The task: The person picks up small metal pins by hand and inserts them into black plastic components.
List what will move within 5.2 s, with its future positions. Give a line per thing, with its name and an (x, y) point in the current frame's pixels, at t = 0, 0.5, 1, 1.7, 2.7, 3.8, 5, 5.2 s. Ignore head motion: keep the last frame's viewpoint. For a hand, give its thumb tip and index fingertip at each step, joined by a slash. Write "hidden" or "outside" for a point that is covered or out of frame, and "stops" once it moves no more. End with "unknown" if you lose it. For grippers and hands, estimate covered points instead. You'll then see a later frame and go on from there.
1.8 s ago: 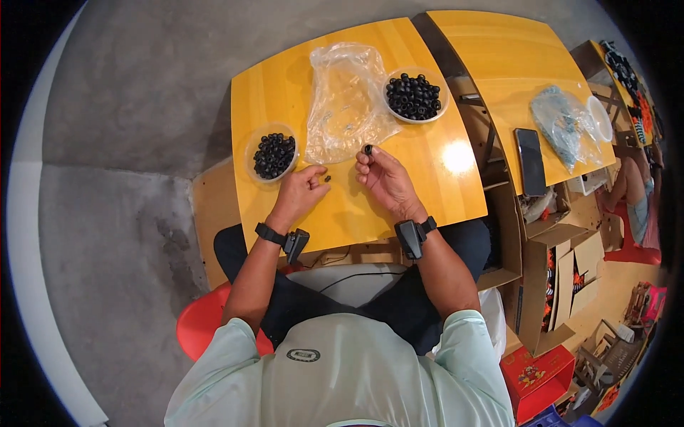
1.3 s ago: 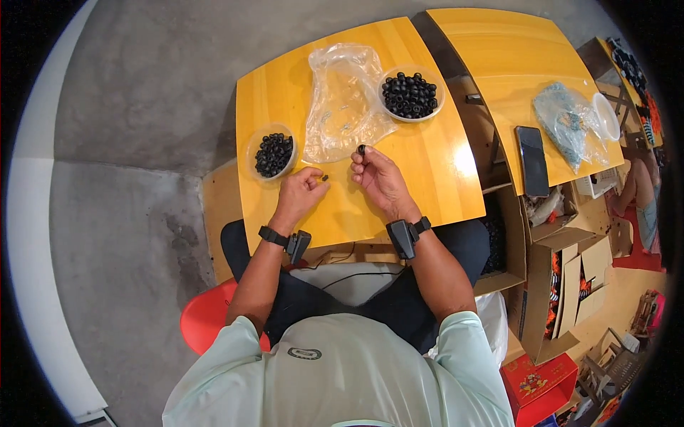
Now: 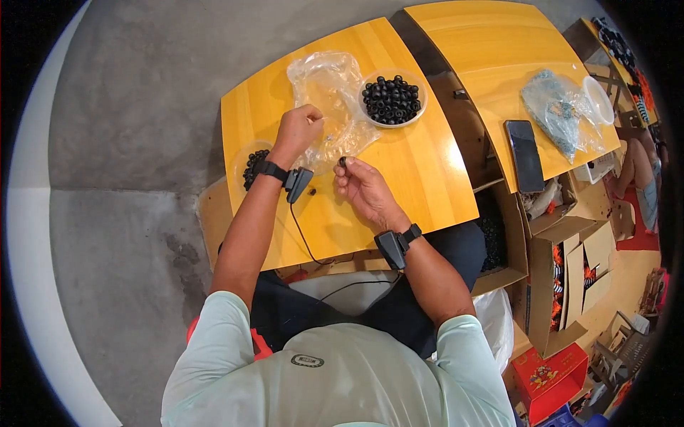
round black plastic component: (343, 161) (340, 162) (341, 161) (340, 162) (336, 170) (335, 171) (333, 182) (331, 192)
left hand: (318, 122)/(318, 118) (317, 127)/(319, 121) (316, 119)/(319, 110) (325, 164)/(328, 161) (332, 176)/(338, 166) (314, 195)/(311, 190) (322, 182)/(325, 179) (321, 198)/(323, 190)
right hand: (348, 160)/(342, 166) (347, 160)/(340, 166) (346, 160)/(342, 166) (347, 161)/(338, 166) (342, 166)/(331, 172) (344, 169)/(336, 174) (340, 181)/(325, 180) (339, 191)/(325, 190)

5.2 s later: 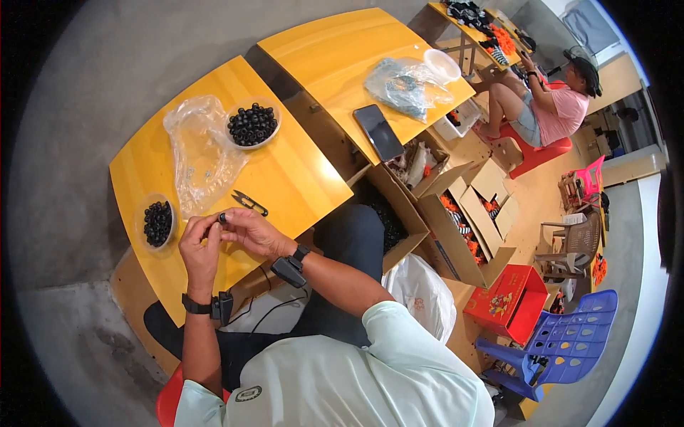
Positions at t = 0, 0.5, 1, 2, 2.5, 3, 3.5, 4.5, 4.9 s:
round black plastic component: (222, 218) (230, 247) (231, 274) (222, 296) (226, 295) (227, 298) (227, 298) (221, 299) hidden
small black plastic insert: hidden hidden (213, 280) (209, 308) (212, 309) (213, 313) hidden hidden hidden
left hand: (215, 224)/(215, 217) (221, 260)/(217, 251) (218, 282)/(215, 274) (215, 307)/(214, 298) (218, 308)/(216, 299) (218, 311)/(216, 303) (222, 306)/(219, 299) (226, 302)/(226, 294) (228, 302)/(227, 291)
right hand: (229, 214)/(216, 218) (236, 243)/(225, 247) (236, 270)/(225, 275) (228, 293)/(219, 297) (229, 294)/(221, 297) (229, 295)/(221, 299) (230, 288)/(221, 294) (223, 293)/(216, 296) (224, 289)/(216, 296)

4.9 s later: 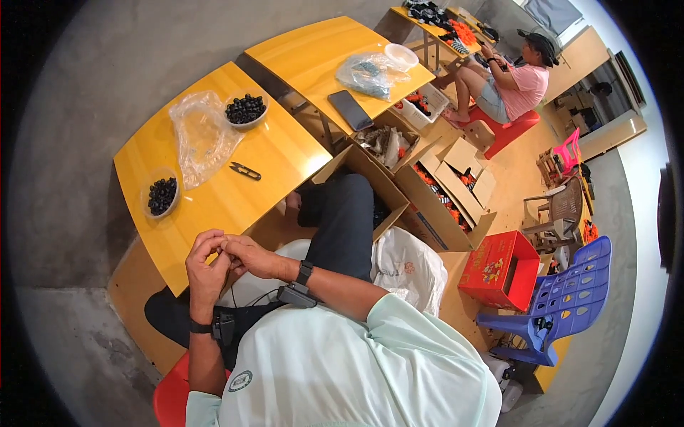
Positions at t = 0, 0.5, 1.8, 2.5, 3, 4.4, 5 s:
round black plastic component: hidden hidden hidden hidden hidden (224, 239) (240, 224)
left hand: (226, 251)/(225, 240) (235, 227)/(232, 217) (221, 227)/(223, 221) (206, 220)/(216, 217) (198, 225)/(221, 220) (224, 245)/(216, 232) (230, 246)/(221, 231)
right hand: (223, 242)/(215, 251) (228, 225)/(225, 237) (222, 234)/(212, 240) (214, 226)/(206, 233) (217, 229)/(209, 236) (229, 227)/(209, 234) (247, 216)/(236, 225)

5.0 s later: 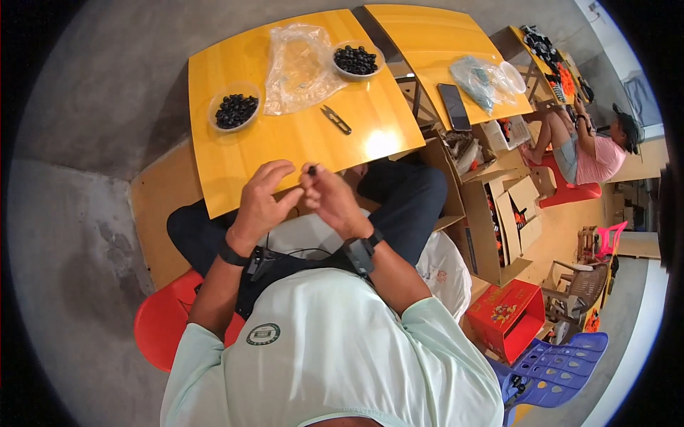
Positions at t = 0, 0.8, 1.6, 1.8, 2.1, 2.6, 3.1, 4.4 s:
clear tub of small black parts: (235, 109) (231, 108) (246, 122) (249, 125) (237, 114) stops
black plastic component: hidden hidden hidden hidden hidden hidden (255, 114) (306, 123)
left hand: (294, 190)/(291, 171) (238, 137)/(234, 128) (248, 138)/(246, 135) (247, 125)/(249, 119) (242, 117)/(246, 116) (238, 112)/(238, 112) (249, 113)/(252, 113) (306, 129)/(308, 116)
right hand: (323, 166)/(307, 170) (469, 187)/(470, 186) (272, 143)/(279, 130) (261, 142)/(269, 128) (273, 140)/(275, 126) (279, 132)/(277, 119) (277, 123)/(271, 124) (312, 124)/(303, 125)

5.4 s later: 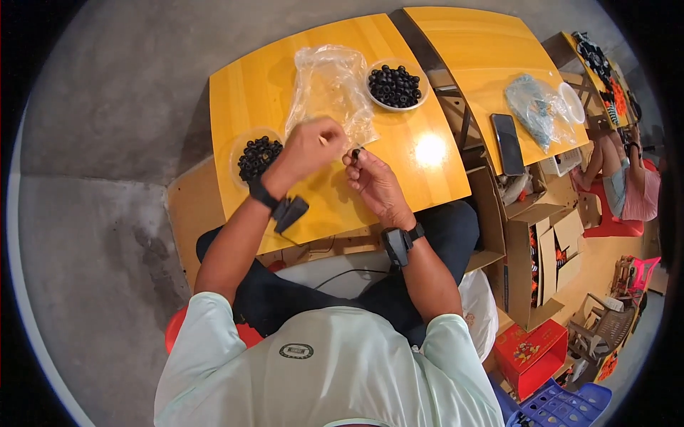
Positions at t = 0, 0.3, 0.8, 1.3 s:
black plastic component: (356, 154) (357, 155) (358, 163) (354, 176)
left hand: (340, 138)/(338, 135) (339, 94)/(335, 94) (338, 100)/(334, 98) (344, 177)/(345, 175)
right hand: (361, 155)/(351, 157) (366, 152)/(357, 157) (365, 163)/(353, 165) (365, 174)/(349, 177)

